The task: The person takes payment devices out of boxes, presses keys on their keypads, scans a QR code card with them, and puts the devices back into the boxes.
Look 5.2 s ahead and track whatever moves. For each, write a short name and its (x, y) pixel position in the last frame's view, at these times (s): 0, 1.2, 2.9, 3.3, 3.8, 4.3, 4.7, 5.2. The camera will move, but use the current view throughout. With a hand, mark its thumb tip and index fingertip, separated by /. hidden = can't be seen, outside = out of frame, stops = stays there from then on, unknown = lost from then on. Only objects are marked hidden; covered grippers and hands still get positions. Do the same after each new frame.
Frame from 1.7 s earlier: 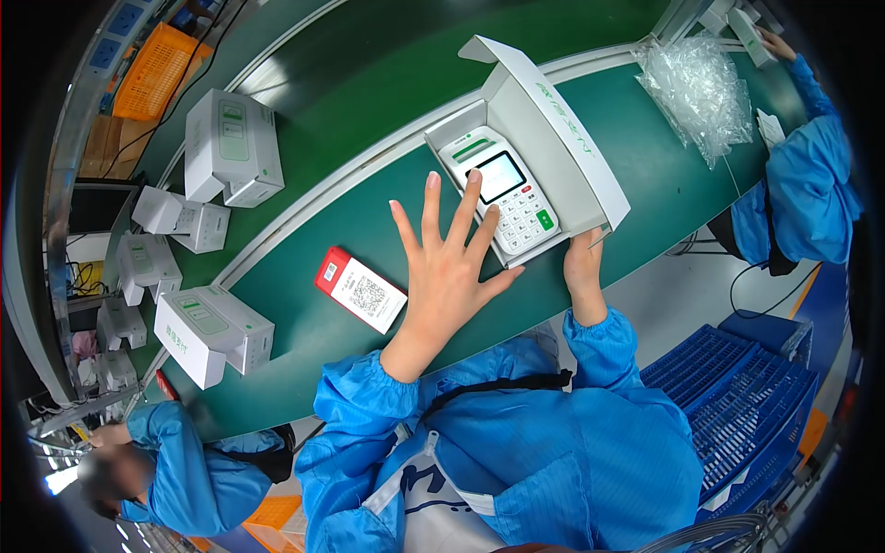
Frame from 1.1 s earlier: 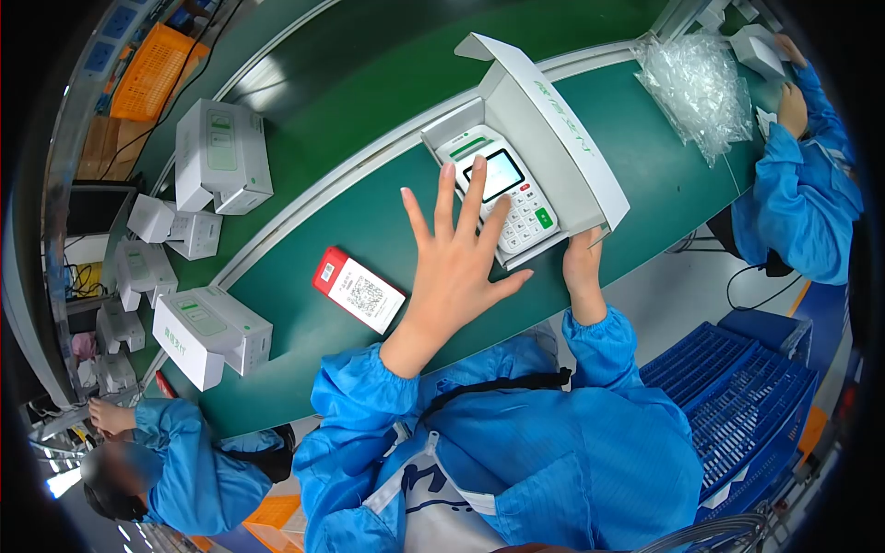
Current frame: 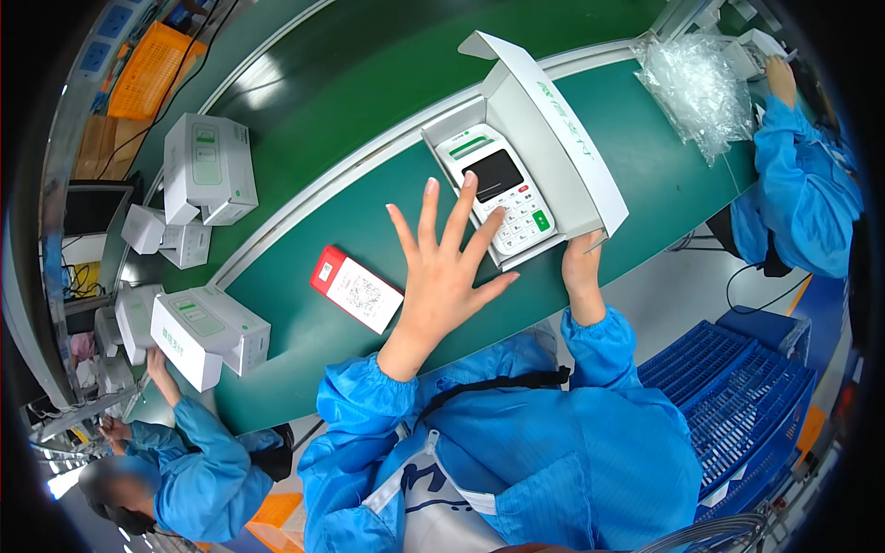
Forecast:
white cardboard box: (524, 162) (533, 148) hidden hidden (525, 144) (523, 143) (521, 141) (515, 142)
left hand: (507, 276)/(503, 218) (509, 256)/(502, 198) unknown

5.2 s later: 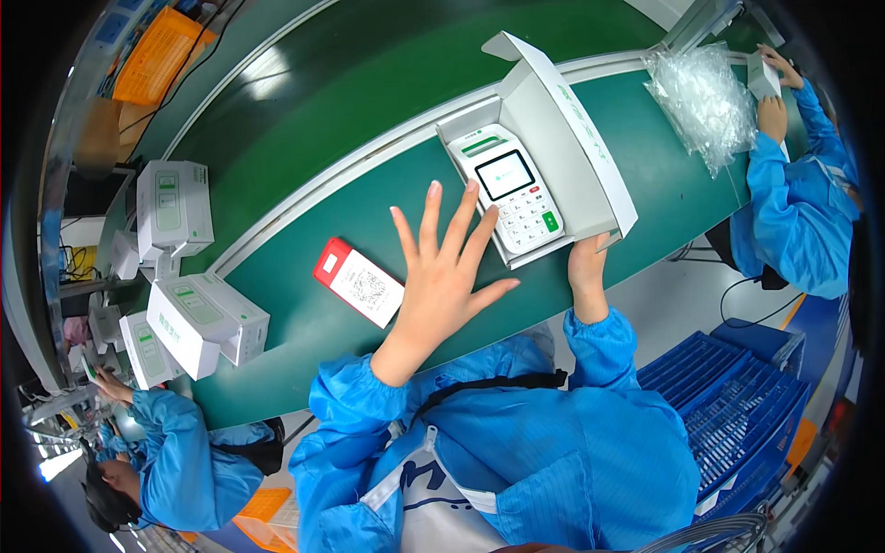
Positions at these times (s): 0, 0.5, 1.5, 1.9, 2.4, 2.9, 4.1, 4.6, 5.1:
white cardboard box: (207, 322) (207, 322) (202, 309) (238, 288) (247, 284) (241, 290) stops
white and green payment device: hidden hidden (180, 314) (201, 288) (207, 281) stops
left hand: (504, 281)/(492, 216) (329, 365)/(311, 347) (227, 353)/(214, 347) (245, 355)/(228, 339) (252, 352)/(242, 333) (390, 394)/(401, 376) (456, 396)/(470, 340) (451, 389)/(464, 352) (250, 380)/(235, 369)
right hand: (581, 211)/(573, 195) (612, 209)/(601, 189) (218, 333)/(209, 302) (260, 290)/(264, 282) (280, 291)/(272, 285) (313, 479)/(313, 475) (316, 466)/(315, 463) (323, 460)/(321, 458) (515, 261)/(527, 251)

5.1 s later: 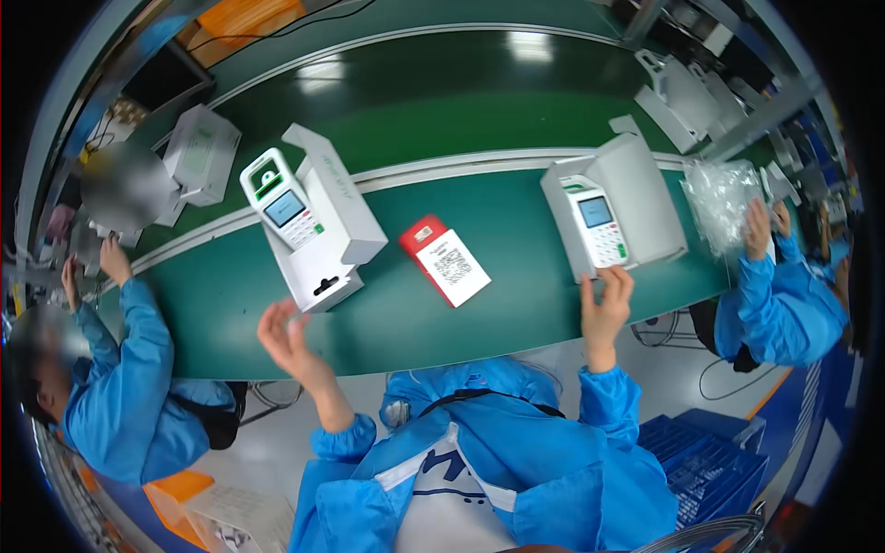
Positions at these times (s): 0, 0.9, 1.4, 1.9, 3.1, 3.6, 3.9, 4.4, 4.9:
white and green payment device: (596, 221) (653, 228) stops
white cardboard box: (614, 209) (676, 220) stops
white cardboard box: (678, 108) (678, 108) (670, 100) (613, 84) (558, 216) stops
white and green payment device: (655, 76) (655, 76) (652, 86) (587, 74) (464, 224) (434, 229) (436, 234) (441, 233) (448, 236)
left hand: (297, 322)/(276, 307) (313, 292)/(285, 277) (296, 301)/(287, 289) (295, 310)/(273, 296) (430, 226)/(439, 199) (453, 314)/(424, 229) (449, 316)/(420, 225) (454, 306)/(427, 216) (453, 316)/(431, 220)
right hand: (586, 279)/(599, 271) (582, 137)/(582, 123) (671, 131)/(677, 123) (585, 97)/(585, 96) (513, 246)/(504, 212) (481, 253)/(474, 205) (470, 259)/(475, 199) (471, 254)/(484, 191) (478, 255)/(491, 196)

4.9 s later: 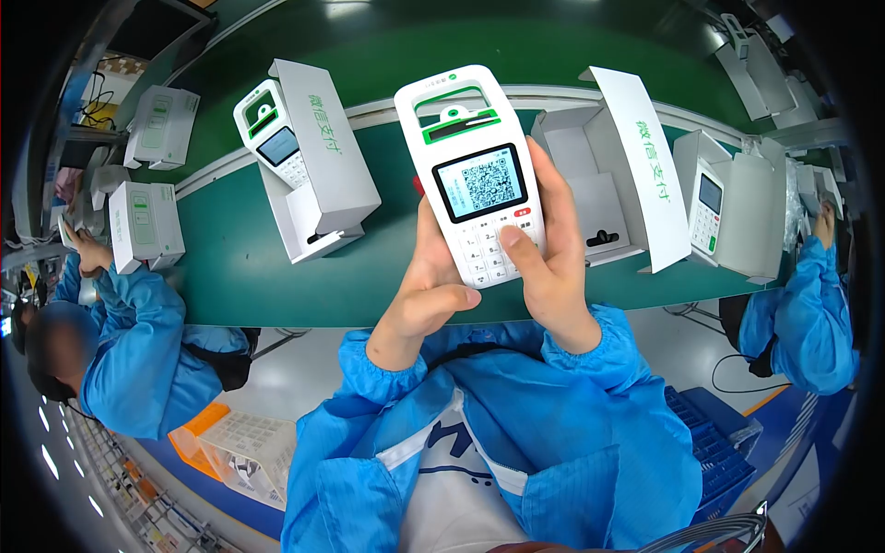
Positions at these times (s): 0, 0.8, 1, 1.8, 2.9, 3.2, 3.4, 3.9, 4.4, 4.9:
white and green payment device: (473, 177) (474, 183) (476, 180) (474, 174) (448, 182) (450, 218) (435, 218) (425, 240) (415, 250) (460, 239)
red and white QR code card: (418, 185) (418, 185) (418, 185) (418, 185) (418, 185) (418, 185) (446, 209) (462, 201) stops
left hand: (468, 300)/(449, 169) (471, 287)/(446, 170) (485, 277)/(443, 166) (490, 280)/(443, 170) (474, 270)/(451, 172) (450, 244)/(428, 176) (405, 229)/(396, 188) (388, 198)/(397, 164) (408, 260)/(449, 208) (441, 242)/(475, 208)
right hand: (507, 225)/(531, 145) (505, 232)/(525, 148) (510, 234)/(528, 147) (506, 237)/(523, 152) (533, 220)/(517, 154) (533, 226)/(502, 179) (510, 276)/(509, 179) (537, 269)/(474, 203) (529, 251)/(491, 219) (515, 276)/(532, 173)

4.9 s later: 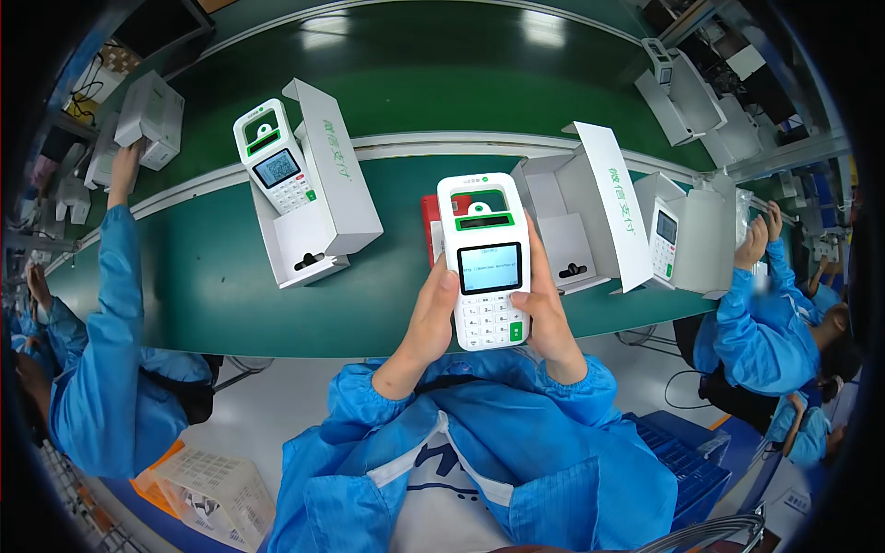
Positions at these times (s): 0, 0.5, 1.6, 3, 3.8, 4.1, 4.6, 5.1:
white and green payment device: (275, 163) (275, 163) (275, 163) (316, 311) (310, 322) (302, 320) (299, 304) (298, 303)
white cardboard box: (581, 214) (581, 214) (503, 41) (439, 38) stops
white and green payment device: (487, 263) (514, 251) (491, 46) hidden (393, 56) stops
left hand: (446, 270)/(470, 242) (493, 261)/(499, 236) (494, 307)/(505, 269) (229, 315)/(259, 269) (352, 419)/(296, 337) (345, 422)/(283, 334) (330, 415)/(274, 317) (333, 409)/(278, 317)
right hand: (513, 300)/(524, 212) (523, 297)/(560, 217) (497, 105)/(493, 79) (405, 377)/(375, 310) (345, 374)/(320, 303) (330, 378)/(313, 293) (321, 364)/(307, 275) (320, 360)/(305, 272)

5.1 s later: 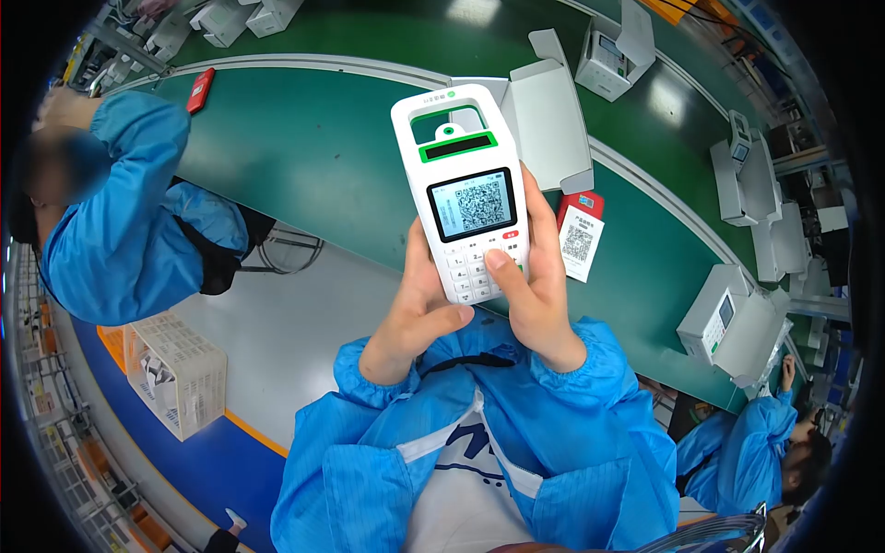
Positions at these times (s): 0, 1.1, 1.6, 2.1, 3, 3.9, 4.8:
white and green payment device: (466, 196) (471, 198) (469, 194) (479, 195) (496, 196) (519, 208) (646, 262)
left hand: (467, 311)/(444, 197) (487, 306)/(445, 197) (476, 296)/(444, 193) (489, 297)/(452, 194) (504, 300)/(465, 195) (521, 317)/(490, 205) (486, 231)/(494, 215)
right hand: (495, 253)/(518, 169) (499, 248)/(517, 170) (510, 277)/(520, 169) (509, 257)/(528, 170) (523, 258)/(544, 172) (551, 307)/(565, 192) (660, 304)/(651, 261)

